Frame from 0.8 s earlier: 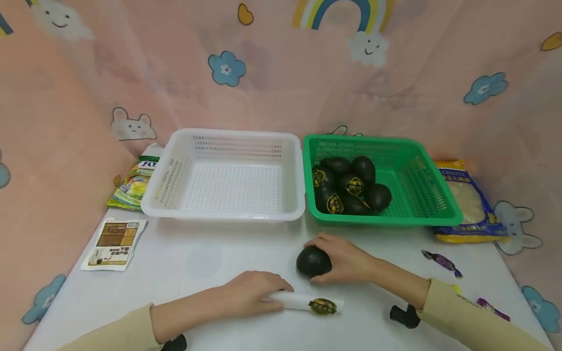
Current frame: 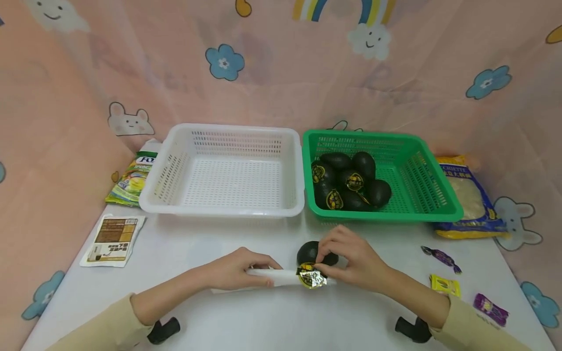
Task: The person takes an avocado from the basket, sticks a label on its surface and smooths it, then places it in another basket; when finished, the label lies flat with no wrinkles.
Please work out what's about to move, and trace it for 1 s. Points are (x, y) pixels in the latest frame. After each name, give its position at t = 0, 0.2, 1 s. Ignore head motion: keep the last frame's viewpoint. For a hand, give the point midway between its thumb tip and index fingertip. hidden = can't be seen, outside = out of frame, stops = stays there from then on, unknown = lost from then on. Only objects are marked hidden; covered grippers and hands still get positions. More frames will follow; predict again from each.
black and gold label: (311, 276) (311, 274) (318, 258)
white rolled backing paper: (278, 279) (275, 286) (278, 293)
left hand: (279, 282) (282, 287) (308, 261)
right hand: (318, 270) (321, 266) (332, 257)

